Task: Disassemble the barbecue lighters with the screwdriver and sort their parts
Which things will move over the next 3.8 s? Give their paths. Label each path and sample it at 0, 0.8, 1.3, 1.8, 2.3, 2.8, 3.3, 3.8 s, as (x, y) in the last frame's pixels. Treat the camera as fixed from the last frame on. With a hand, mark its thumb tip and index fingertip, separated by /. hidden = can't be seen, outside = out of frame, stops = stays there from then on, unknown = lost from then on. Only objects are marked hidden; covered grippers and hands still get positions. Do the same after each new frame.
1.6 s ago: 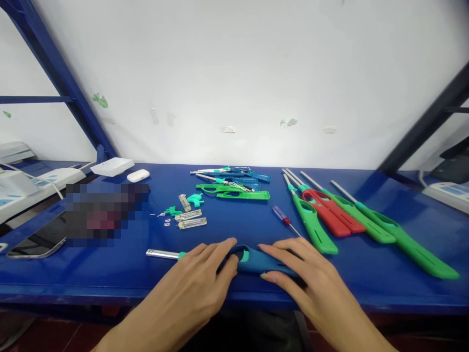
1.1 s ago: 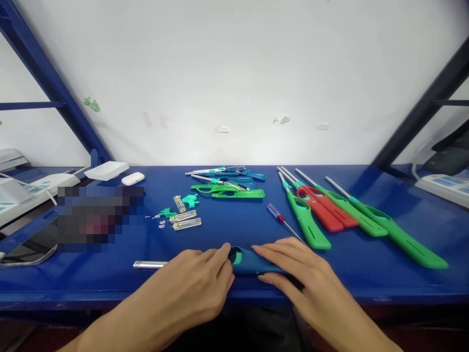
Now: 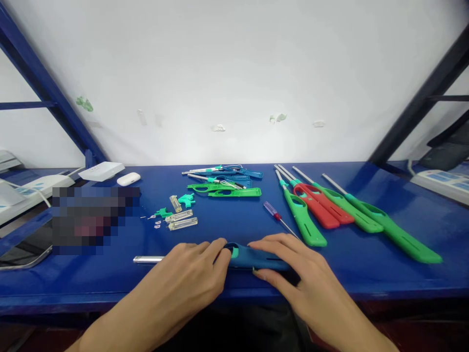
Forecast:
blue lighter body shell: (249, 261) (249, 258) (244, 246) (240, 246) (238, 238) (237, 240) (238, 240) (236, 244)
blue lighter cover shell: (250, 256) (249, 247) (245, 259) (245, 268) (244, 271) (249, 269) (245, 270) (245, 270)
clear fuel tank: hidden (267, 259) (262, 251) (257, 252) (252, 239) (252, 239) (252, 238) (248, 232)
metal lighter barrel with wires: (160, 259) (140, 259) (139, 257) (135, 261) (124, 266) (135, 262) (142, 261) (155, 258)
turquoise lighter trigger: (235, 253) (228, 251) (228, 246) (227, 249) (221, 241) stops
left hand: (205, 269)/(224, 263) (214, 252)/(226, 240) (214, 234)/(219, 234) (221, 244)/(220, 234) (209, 231)/(213, 237) (208, 236)/(215, 237) (210, 239)/(219, 239) (218, 233)/(228, 235)
right hand: (259, 269)/(248, 251) (259, 261)/(257, 239) (265, 250)/(264, 228) (260, 231)/(256, 230) (271, 268)/(278, 226) (278, 275)/(272, 266) (262, 245)/(258, 238) (254, 235)/(251, 230)

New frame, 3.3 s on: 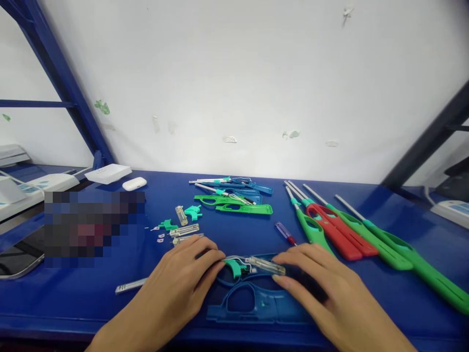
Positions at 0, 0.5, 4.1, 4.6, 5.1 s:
clear fuel tank: (267, 266) (263, 258) hidden hidden (295, 250)
metal lighter barrel with wires: (143, 284) (158, 281) (148, 303) stops
left hand: (219, 262)/(229, 262) (228, 255)/(238, 258) (245, 288)/(223, 344) (240, 289)/(218, 338) (191, 234)/(173, 272)
right hand: (279, 275)/(274, 266) (269, 263)/(266, 256) unknown

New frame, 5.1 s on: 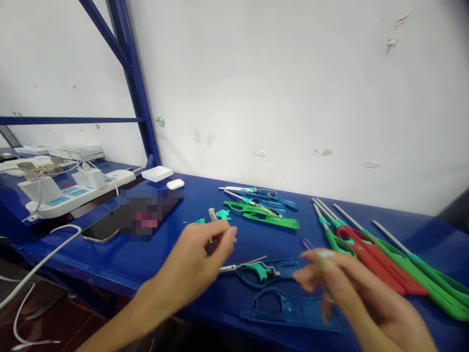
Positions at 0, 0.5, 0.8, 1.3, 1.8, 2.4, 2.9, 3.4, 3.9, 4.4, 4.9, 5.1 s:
blue lighter body shell: (270, 271) (270, 271) (270, 271) (270, 269) (272, 265) (272, 256) (275, 250) stops
clear fuel tank: (326, 260) (233, 221) (242, 225) stops
metal lighter barrel with wires: (224, 269) (224, 269) (224, 269) (234, 266) (237, 257) (227, 244) (235, 248) (221, 247) (225, 251) (225, 245) (223, 217) (238, 193)
left hand: (232, 229)/(217, 257) (201, 221)/(200, 232) (194, 217)/(198, 224) (230, 271)/(245, 271) (232, 258)/(247, 259) (227, 242)/(240, 242) (235, 248)/(250, 246) (237, 249)/(251, 245) (237, 253)/(248, 245) (230, 243)/(239, 244) (236, 215)/(237, 217) (261, 201)/(259, 195)
right hand: (321, 262)/(304, 258) (228, 218)/(232, 214) (262, 217)/(260, 228) (281, 271)/(274, 262) (281, 267)/(272, 257) (286, 258)/(278, 250) (279, 262)/(277, 261) (289, 254)/(285, 253) (285, 259)/(283, 253) (279, 261)/(276, 254) (280, 276)/(278, 273) (286, 319)/(278, 282)

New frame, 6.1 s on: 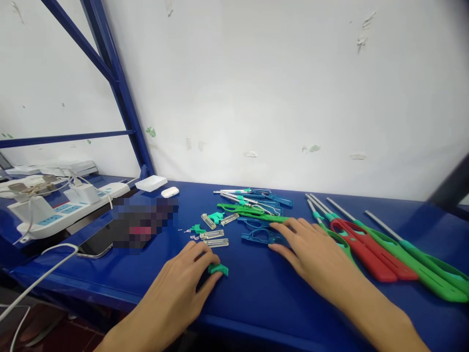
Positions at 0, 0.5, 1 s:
turquoise lighter trigger: (218, 270) (194, 250) (194, 250)
left hand: (217, 265)/(221, 266) (194, 251)/(195, 247) (202, 270)/(211, 265)
right hand: (274, 243)/(270, 226) (333, 239)/(323, 233) (320, 256)/(334, 266)

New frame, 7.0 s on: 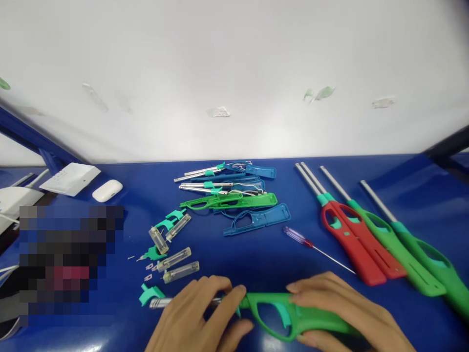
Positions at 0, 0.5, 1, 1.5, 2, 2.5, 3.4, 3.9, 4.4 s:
green barbecue lighter: (282, 316) (271, 305) (261, 296) (252, 288) stops
purple-handled screwdriver: (315, 247) (315, 247) (338, 252) (396, 286) (360, 281) (342, 270) (333, 289) (338, 288) (342, 279)

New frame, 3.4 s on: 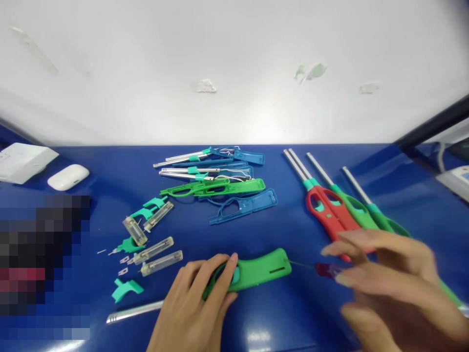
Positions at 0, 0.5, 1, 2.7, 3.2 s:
purple-handled screwdriver: (322, 269) (327, 267) (329, 257) hidden (305, 214)
right hand: (331, 277)/(341, 283) (333, 269)/(348, 269) (356, 255)/(348, 238) unknown

